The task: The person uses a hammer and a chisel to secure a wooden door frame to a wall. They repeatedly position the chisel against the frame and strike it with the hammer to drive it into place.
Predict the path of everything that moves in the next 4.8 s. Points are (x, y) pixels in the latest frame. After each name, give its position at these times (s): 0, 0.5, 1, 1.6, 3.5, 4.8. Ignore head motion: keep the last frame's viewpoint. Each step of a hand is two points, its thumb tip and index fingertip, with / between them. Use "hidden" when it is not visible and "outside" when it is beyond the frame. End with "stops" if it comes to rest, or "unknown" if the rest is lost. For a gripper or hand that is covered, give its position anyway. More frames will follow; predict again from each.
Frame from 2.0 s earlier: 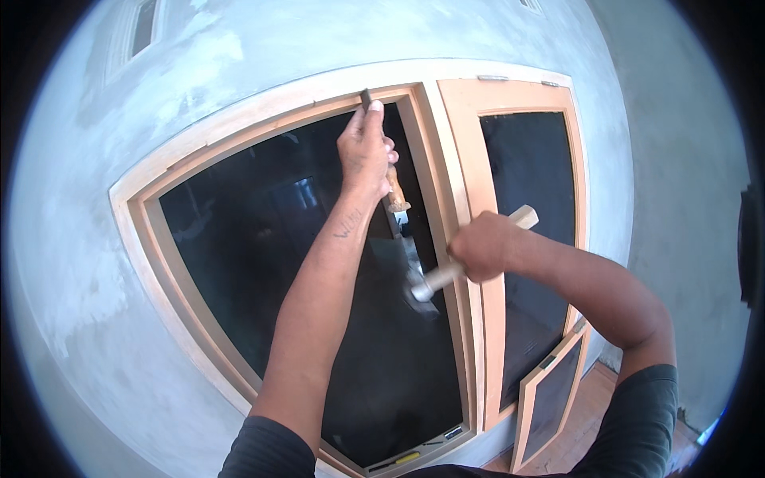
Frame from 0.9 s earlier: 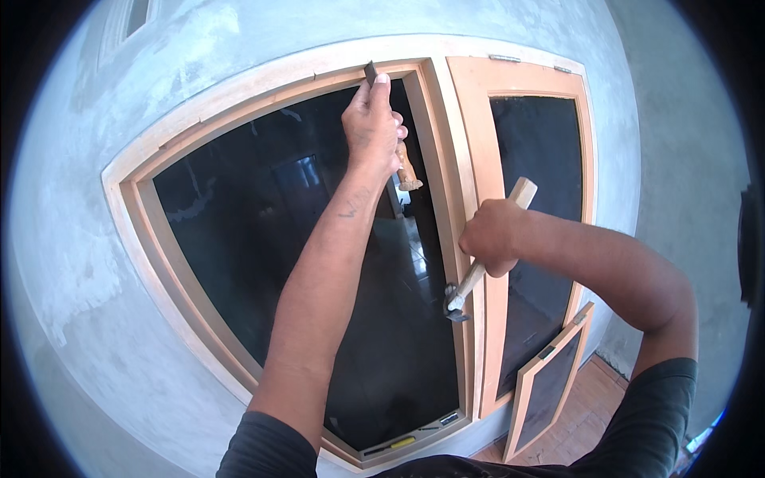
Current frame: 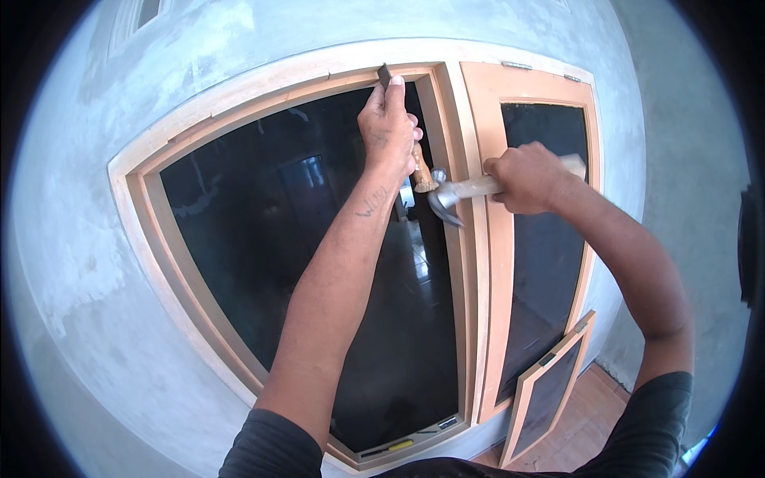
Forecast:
wood-handled chisel: (404, 130) (397, 132) (398, 130) (399, 130) (400, 132) (346, 143)
wood-handled claw hammer: (493, 185) (510, 246) (511, 247) (507, 250) (489, 210) (507, 466)
left hand: (400, 78)/(407, 91) (400, 83)/(400, 80) (397, 82)/(405, 89) (398, 82)/(405, 96) (395, 81)/(402, 93) (351, 98)/(351, 90)
right hand: (519, 207)/(512, 200) (531, 249)/(523, 246) (531, 249)/(523, 245) (527, 253)/(517, 247) (511, 219)/(508, 212) outside/(502, 464)

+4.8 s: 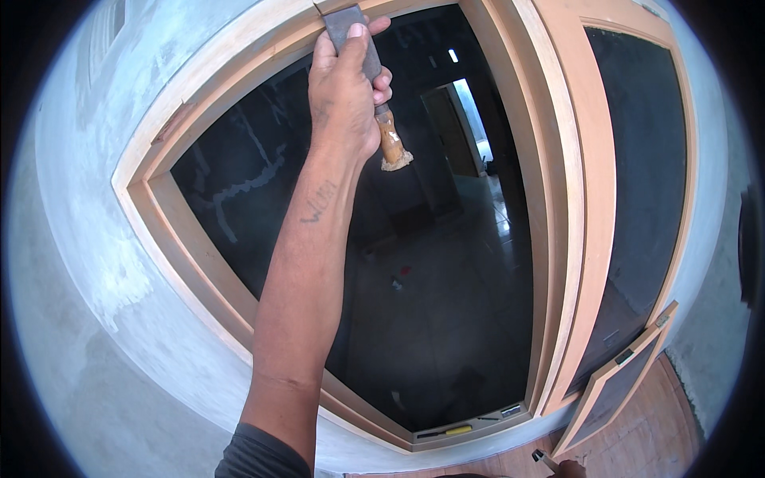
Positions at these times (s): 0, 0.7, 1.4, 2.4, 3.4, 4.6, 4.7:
wood-handled chisel: (372, 90) (375, 88) (376, 87) (383, 84) (386, 83) (395, 83) (398, 83)
wood-handled claw hammer: (555, 467) (553, 469) (551, 471) (550, 465) (506, 143) (591, 309) (594, 308)
left hand: (361, 28)/(366, 22) (367, 25)/(364, 14) (365, 23)/(361, 13) (362, 17)/(376, 17) (365, 20)/(382, 24) (385, 14)/(400, 20) (387, 13)/(402, 19)
right hand: outside/(551, 464) outside/(552, 476) outside/(547, 463) (542, 477)/(547, 459) (529, 192)/(522, 177) (609, 311)/(607, 301) (612, 311)/(610, 301)

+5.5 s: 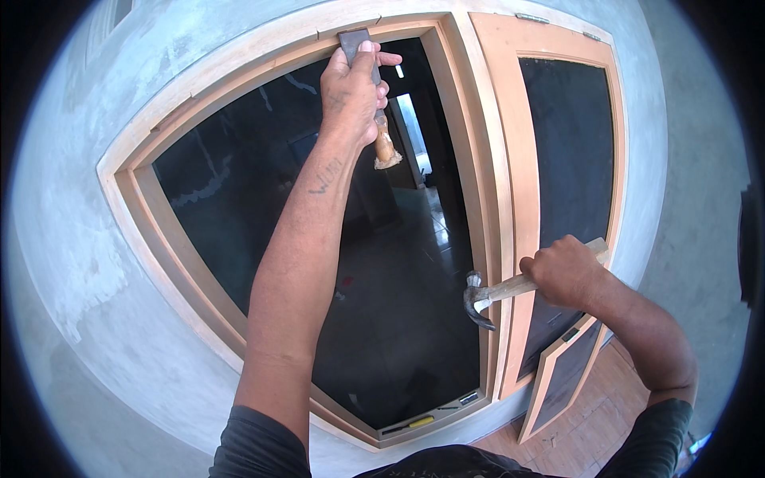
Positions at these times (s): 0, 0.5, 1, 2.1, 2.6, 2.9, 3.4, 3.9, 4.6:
wood-handled claw hammer: (530, 280) (522, 276) (478, 207) (540, 246) (543, 250) (541, 253) (542, 254) (540, 257) (537, 261)
right hand: (544, 281)/(541, 273) (537, 281)/(533, 273) (498, 213)/(496, 204) (559, 244)/(554, 240) (560, 251)/(556, 244) stops

